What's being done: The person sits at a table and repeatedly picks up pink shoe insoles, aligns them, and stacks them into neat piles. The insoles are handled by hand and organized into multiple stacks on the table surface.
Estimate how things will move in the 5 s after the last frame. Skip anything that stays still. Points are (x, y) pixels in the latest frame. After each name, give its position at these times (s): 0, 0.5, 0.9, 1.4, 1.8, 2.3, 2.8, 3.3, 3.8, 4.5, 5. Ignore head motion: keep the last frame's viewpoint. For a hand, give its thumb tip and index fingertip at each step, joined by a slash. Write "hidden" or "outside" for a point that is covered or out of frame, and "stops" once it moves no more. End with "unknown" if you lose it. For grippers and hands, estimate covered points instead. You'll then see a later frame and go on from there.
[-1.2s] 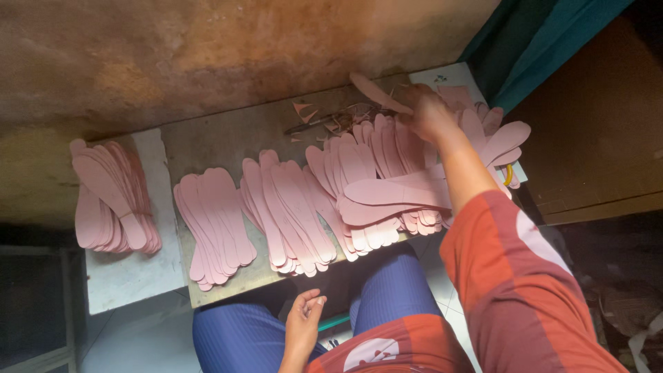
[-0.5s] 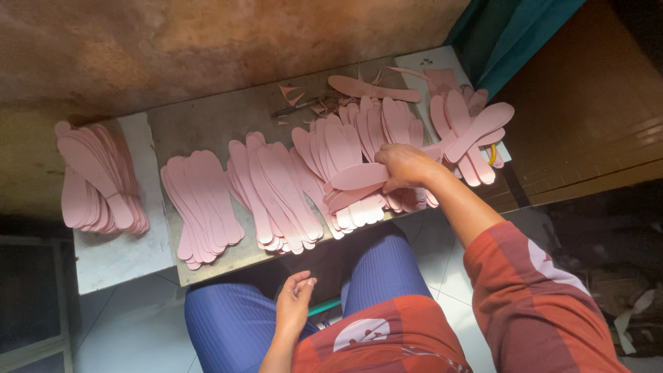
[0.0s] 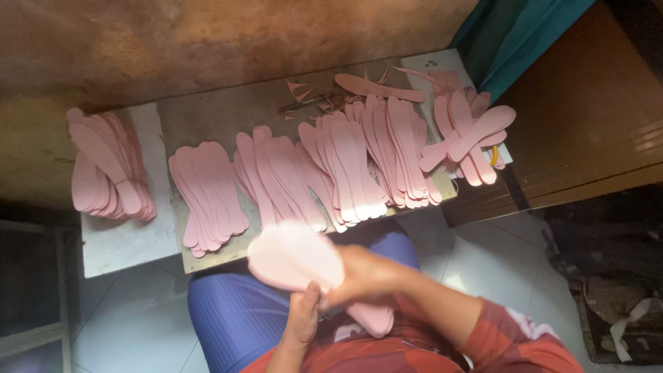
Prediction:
thick stack of pink insoles: (319, 276) (294, 282) (305, 285) (309, 286) (312, 289) (314, 290) (319, 288) (289, 283) (317, 280) (310, 270) (311, 263)
small bunch of pink insoles: hidden hidden hidden (351, 280) (352, 279) (356, 282) (356, 285) (392, 280) (401, 282) (503, 132) (492, 134)
left hand: (319, 276)/(313, 248) (293, 285)/(298, 262) (314, 297)/(314, 282) (322, 298)/(316, 277) (327, 296)/(322, 277) (334, 295)/(327, 277) (344, 296)/(334, 277) (305, 279)/(298, 274) (338, 284)/(336, 280) (330, 271)/(322, 256) (331, 265)/(323, 253)
right hand: (324, 306)/(308, 268) (304, 345)/(298, 314) (332, 286)/(337, 275) (348, 270)/(345, 261) (347, 271)/(343, 269) (350, 276)/(344, 267) (351, 278)/(344, 272) (399, 289)/(398, 275) (408, 285)/(399, 271) (508, 130)/(499, 129) (477, 132)/(482, 129)

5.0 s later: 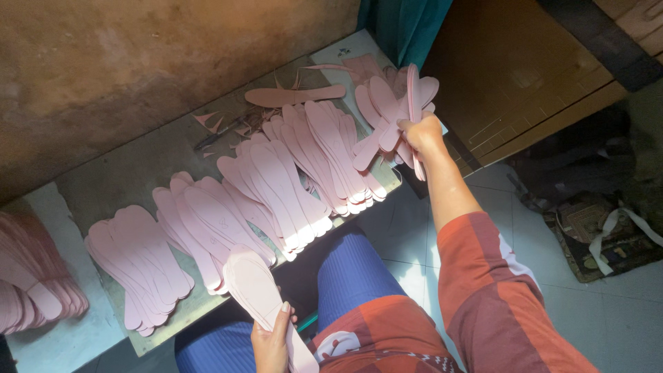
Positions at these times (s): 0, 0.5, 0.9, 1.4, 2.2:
thick stack of pink insoles: (267, 309) (263, 314) (259, 317) (235, 295) (212, 361)
small bunch of pink insoles: (415, 119) (411, 126) (414, 130) (310, 276) (253, 327)
thin stack of pink insoles: (401, 116) (401, 116) (403, 113) (264, 266) hidden
left hand: (287, 306)/(279, 293) (283, 308)/(275, 294) (279, 312)/(271, 298) (261, 296)/(259, 283) (243, 356)/(239, 344)
right hand: (399, 121)/(405, 116) (388, 128)/(403, 132) (390, 134)/(405, 122) (301, 312)/(303, 289) (253, 330)/(246, 302)

